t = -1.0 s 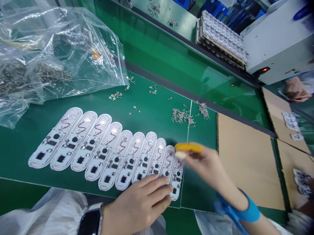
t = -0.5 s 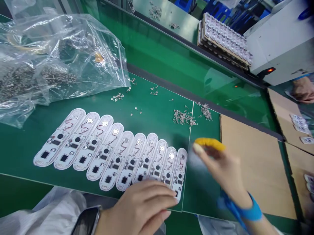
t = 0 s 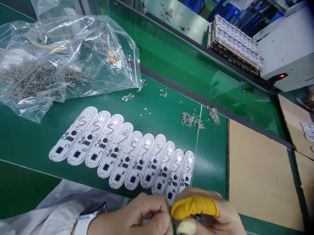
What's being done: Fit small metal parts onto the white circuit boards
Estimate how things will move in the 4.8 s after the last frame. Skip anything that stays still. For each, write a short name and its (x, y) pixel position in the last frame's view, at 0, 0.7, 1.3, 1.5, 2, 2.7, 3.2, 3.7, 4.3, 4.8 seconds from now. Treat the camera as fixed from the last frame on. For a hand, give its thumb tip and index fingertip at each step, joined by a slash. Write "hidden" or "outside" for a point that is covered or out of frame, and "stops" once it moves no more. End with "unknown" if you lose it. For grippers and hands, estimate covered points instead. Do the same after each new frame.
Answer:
small metal part: (175, 221) (168, 201) hidden hidden hidden hidden hidden hidden hidden hidden
small metal part: hidden hidden hidden hidden hidden (208, 126) (176, 196) (164, 172) (154, 153) hidden
left hand: (173, 209)/(160, 230) (165, 186)/(162, 211) (162, 194)/(170, 187) (163, 195)/(170, 188) (173, 218)/(173, 189) (168, 203)/(173, 190) (179, 195)/(173, 216) (163, 200)/(151, 219) (153, 188)/(160, 183) (154, 189)/(161, 183)

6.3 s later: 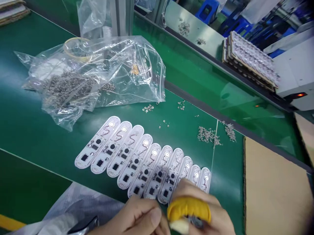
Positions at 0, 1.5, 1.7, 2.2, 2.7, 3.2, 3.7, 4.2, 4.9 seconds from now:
left hand: (164, 213)/outside (155, 199)/(160, 191) (155, 200)/(162, 192) (152, 202)/(162, 196) (146, 208)/(145, 228) (139, 198)/(145, 189) (138, 199)/(147, 191) (143, 199)/(153, 193) (140, 196)/(152, 193)
right hand: (175, 209)/(171, 209) (164, 163)/(162, 166) (189, 133)/(187, 129) (195, 121)/(192, 122) unknown

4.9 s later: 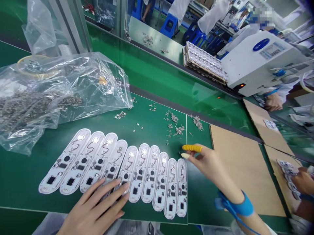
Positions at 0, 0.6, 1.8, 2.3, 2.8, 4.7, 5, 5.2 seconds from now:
small metal part: (181, 151) (176, 154) (136, 223) (123, 228) hidden (114, 205) (75, 212) (88, 161)
left hand: (118, 203)/(131, 197) (121, 222)/(137, 212) (138, 206)/outside (130, 209)/outside (84, 224)/outside (107, 204)/(128, 211) (57, 215)/(97, 232) (68, 200)/(88, 202)

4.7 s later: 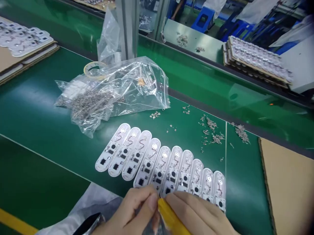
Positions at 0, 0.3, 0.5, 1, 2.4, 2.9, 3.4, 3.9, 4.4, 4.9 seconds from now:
small metal part: (158, 200) (131, 195) (134, 153) (137, 146) hidden hidden hidden hidden hidden hidden
small metal part: hidden hidden hidden hidden (202, 149) (201, 160) (134, 212) (123, 148) (125, 143) hidden
left hand: (155, 197)/(170, 210) (122, 193)/(144, 218) (125, 182)/(135, 189) (128, 177)/(137, 174) (126, 182)/(140, 177) (144, 205)/(160, 201) (132, 193)/(129, 217) (115, 184)/(125, 178) (112, 173)/(128, 165) (110, 173)/(128, 166)

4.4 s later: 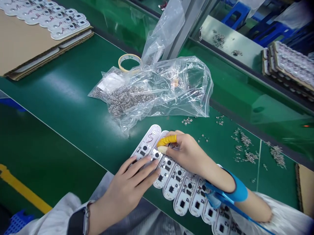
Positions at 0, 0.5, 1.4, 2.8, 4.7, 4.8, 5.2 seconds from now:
left hand: (145, 178)/(160, 172) (142, 177)/(160, 173) (169, 198)/(186, 182) (152, 199)/(154, 218) (166, 194)/(184, 181) (167, 198)/(188, 191) (160, 178)/(173, 161)
right hand: (159, 147)/(157, 149) (161, 147)/(157, 147) (266, 182)/(264, 187) unknown

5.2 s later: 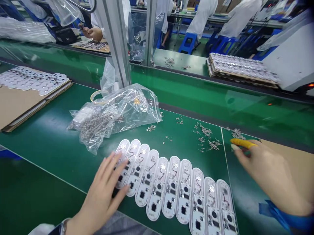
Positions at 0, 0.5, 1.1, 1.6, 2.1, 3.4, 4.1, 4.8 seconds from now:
small metal washer: (171, 140) (170, 135) (145, 181) (118, 190) (111, 158) hidden hidden hidden
left hand: (126, 183)/(131, 164) (122, 184)/(124, 160) (145, 184)/(150, 193) (121, 186)/(127, 216) (108, 190)/(123, 180) (125, 193)/(139, 190) (133, 186)/(144, 179) (132, 196)/(143, 190)
right hand: (232, 142)/(232, 150) (172, 137)/(172, 138) unknown

